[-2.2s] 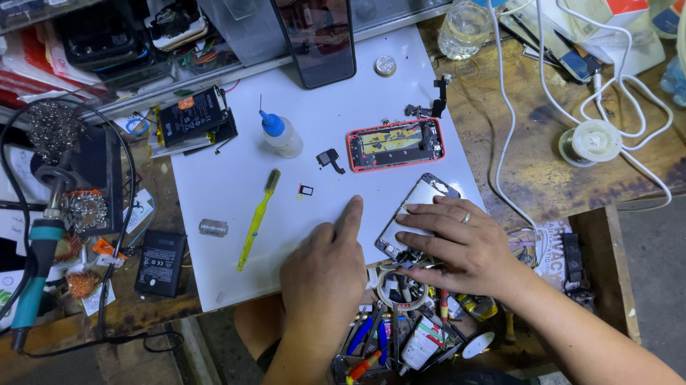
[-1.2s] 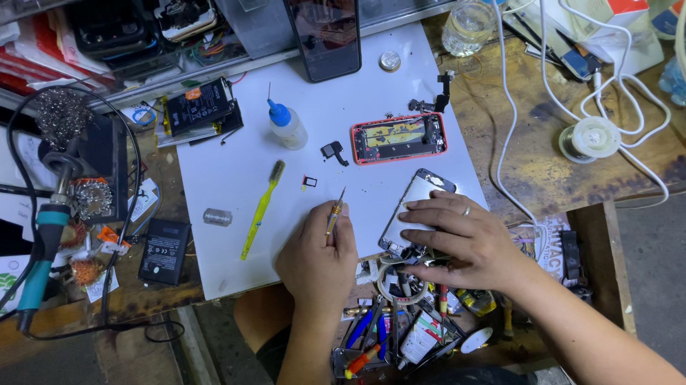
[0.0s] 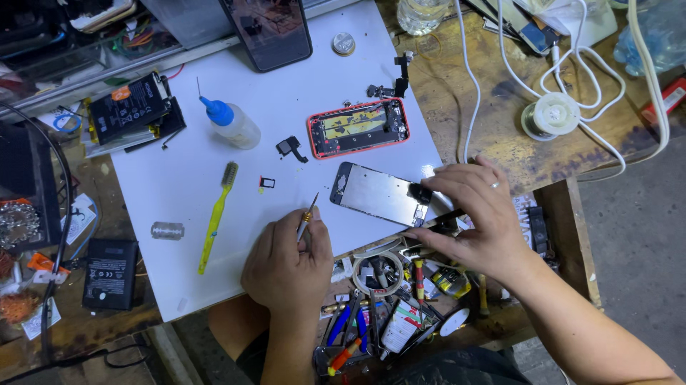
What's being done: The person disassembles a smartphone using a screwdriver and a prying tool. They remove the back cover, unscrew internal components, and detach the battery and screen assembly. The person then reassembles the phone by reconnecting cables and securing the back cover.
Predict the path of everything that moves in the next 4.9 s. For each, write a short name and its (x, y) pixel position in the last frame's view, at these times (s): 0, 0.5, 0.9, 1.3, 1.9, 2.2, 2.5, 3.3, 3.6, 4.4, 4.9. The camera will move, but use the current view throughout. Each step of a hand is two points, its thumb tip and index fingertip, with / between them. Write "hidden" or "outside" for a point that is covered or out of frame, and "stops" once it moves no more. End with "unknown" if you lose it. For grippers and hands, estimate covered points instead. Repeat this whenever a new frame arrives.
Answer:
phone screen assembly: (381, 195) (380, 196) (381, 195) (380, 198) (378, 203) (379, 208) (378, 207) (377, 210) (365, 231) (368, 230) (371, 229)
silver metal shield plate: (382, 196) (381, 197) (382, 196) (381, 198) (380, 203) (381, 208) (379, 207) (377, 208) (371, 208) stops
small gold screwdriver: (305, 218) (302, 226) (350, 230) (375, 220) (324, 183) (344, 185) (339, 182) (325, 188) (316, 186) (311, 189) (313, 197)
left hand: (310, 214)/(304, 214) (313, 223)/(304, 222) (358, 238)/(354, 219) (373, 230)/(369, 220) (339, 193)/(331, 174) (343, 193)/(338, 181) (340, 190)/(334, 181) (342, 198)/(338, 186) (334, 196)/(332, 187) (332, 199)/(327, 184) (333, 204)/(328, 189)
right hand: (415, 233)/(429, 183) (419, 230)/(427, 190) (420, 231)/(422, 203) (420, 232)/(421, 201) (422, 233)/(429, 202) (421, 235)/(432, 201) (420, 234)/(430, 199) (419, 233)/(426, 189) (419, 231)/(425, 191) (421, 190)/(417, 173) (418, 190)/(414, 169)

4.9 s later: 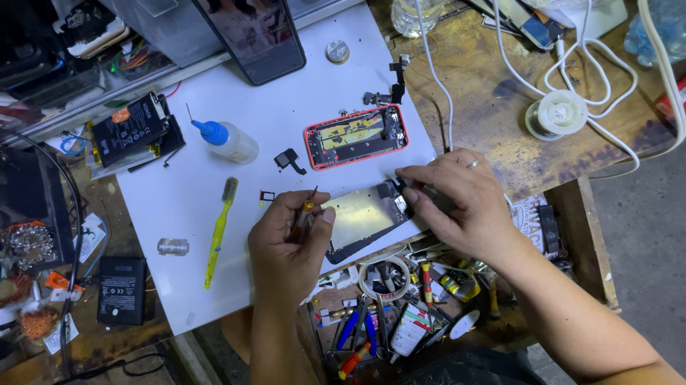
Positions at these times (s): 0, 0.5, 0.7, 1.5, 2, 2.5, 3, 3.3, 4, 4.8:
phone screen assembly: (367, 237) (368, 235) (365, 240) (356, 245) (358, 243) (365, 240) (367, 239) (362, 240) (370, 238) (368, 221)
silver metal shield plate: (361, 215) (361, 214) (361, 217) (356, 213) (359, 211) (363, 206) (365, 204) (360, 205) (366, 205) (342, 185)
small gold screwdriver: (307, 207) (306, 207) (306, 207) (312, 206) (317, 204) (321, 202) (329, 198) (326, 202) (331, 205) (272, 203)
left hand: (327, 214)/(322, 199) (326, 214)/(321, 198) (328, 213)/(322, 198) (334, 208)/(329, 196) (338, 208)/(333, 196) (338, 207)/(333, 194) (334, 207)/(332, 197) (332, 207)/(331, 198) (335, 211)/(329, 206) (296, 202)/(292, 183)
right hand: (412, 195)/(407, 174) (410, 196)/(413, 176) (411, 206)/(391, 188) (395, 201)/(391, 189) (393, 204)/(391, 190) (398, 187)/(401, 173) (398, 185)/(400, 170) (386, 192)/(390, 173) (396, 174)/(401, 162) (425, 182)/(420, 164)

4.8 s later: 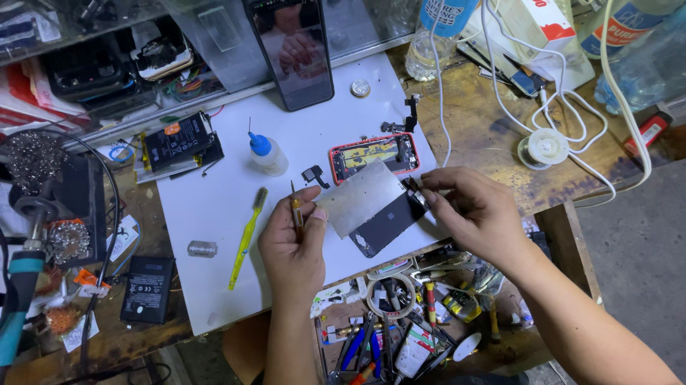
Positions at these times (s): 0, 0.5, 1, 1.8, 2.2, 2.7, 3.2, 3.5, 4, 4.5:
phone screen assembly: (387, 225) (412, 224) stops
silver metal shield plate: (360, 198) (387, 216) (384, 220) (382, 216) (386, 214) (385, 213) (385, 214) (386, 214) (412, 164) (373, 148)
small gold screwdriver: (297, 212) (330, 218) (326, 218) (324, 220) (330, 224) (329, 223) (330, 222) (331, 221) (309, 219) (308, 217)
left hand: (319, 212)/(316, 195) (347, 223)/(343, 206) (343, 219)/(340, 208) (353, 233)/(338, 200) (366, 248)/(346, 193) (365, 247)/(344, 194) (364, 246)/(342, 196) (364, 246)/(344, 195) (340, 228)/(322, 191) (334, 224)/(327, 202)
right hand: (433, 197)/(428, 182) (431, 238)/(426, 177) (427, 237)/(416, 186) (426, 236)/(415, 188) (429, 238)/(417, 186) (428, 238)/(416, 185) (427, 236)/(414, 183) (428, 237)/(414, 185) (439, 197)/(445, 148) (399, 175)/(414, 114)

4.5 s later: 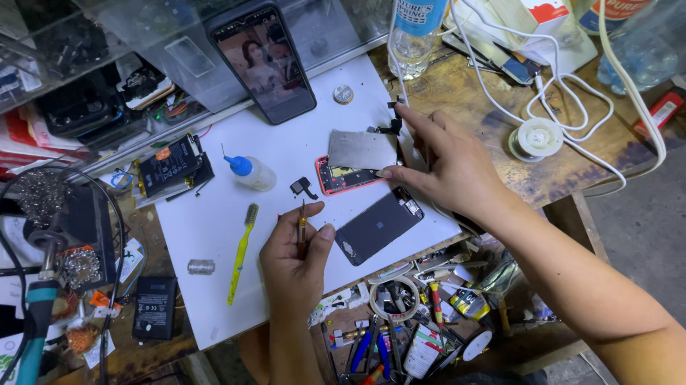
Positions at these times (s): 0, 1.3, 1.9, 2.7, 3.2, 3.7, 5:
phone screen assembly: (378, 226) (384, 206) (386, 207) (382, 210) (382, 211) (382, 213) (375, 220)
small gold screwdriver: (302, 225) (343, 255) stops
left hand: (328, 230)/(321, 208) (370, 260)/(337, 223) stops
right hand: (390, 176)/(399, 112) (441, 216)/(425, 200) (436, 217)/(423, 199) (437, 223)/(415, 205) (435, 218)/(420, 194) (433, 215)/(418, 185) (423, 213)/(404, 201)

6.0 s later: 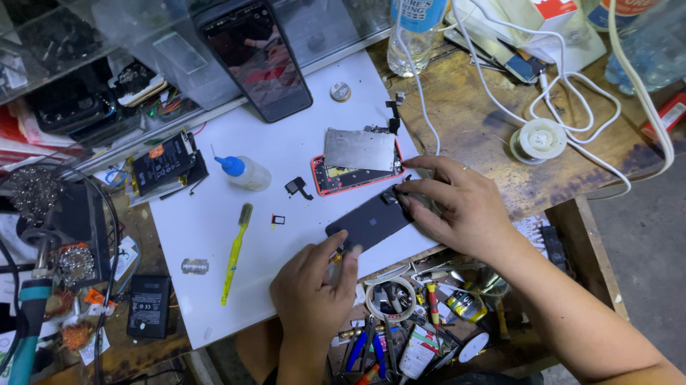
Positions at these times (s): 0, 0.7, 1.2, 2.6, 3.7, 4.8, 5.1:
small gold screwdriver: (338, 258) (398, 230) (394, 222) hidden (351, 338) hidden hidden
left hand: (356, 253)/(346, 230) (391, 237)/(392, 202) (388, 231)/(390, 193) (368, 341)/(362, 326) (352, 347)/(347, 331) (339, 345)/(331, 327) (343, 337)/(335, 331)
right hand: (409, 206)/(404, 190) (409, 201)/(407, 186) (415, 201)/(409, 187) (431, 195)/(406, 176) (414, 196)/(396, 188) (438, 205)/(410, 193) (433, 204)/(411, 196)

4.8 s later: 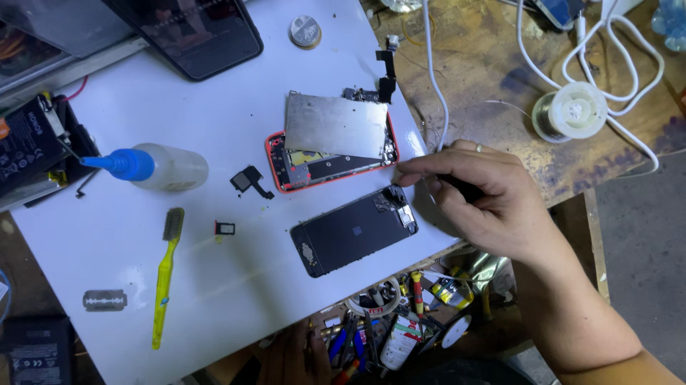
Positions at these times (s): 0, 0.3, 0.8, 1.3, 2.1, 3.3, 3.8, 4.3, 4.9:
phone screen assembly: (355, 231) (355, 231) (355, 231) (355, 231) (371, 216) (394, 220) (390, 208) (396, 227) (383, 210)
orange screwdriver with yellow cap: (346, 372) (346, 372) (346, 372) (325, 370) (427, 237) (516, 223) (520, 230) (536, 228) (512, 227)
left hand: (312, 334)/(301, 313) (317, 327)/(306, 322) (347, 373)/(339, 357) (321, 381)/(310, 345) (408, 245)/(384, 247) (452, 238)/(475, 230) (471, 222)/(462, 222) (483, 224)/(483, 231) (470, 218)/(460, 225)
right hand: (445, 187)/(409, 170) (437, 185)/(407, 172) (436, 180)/(401, 163) (447, 193)/(414, 163) (446, 195)/(422, 166) stops

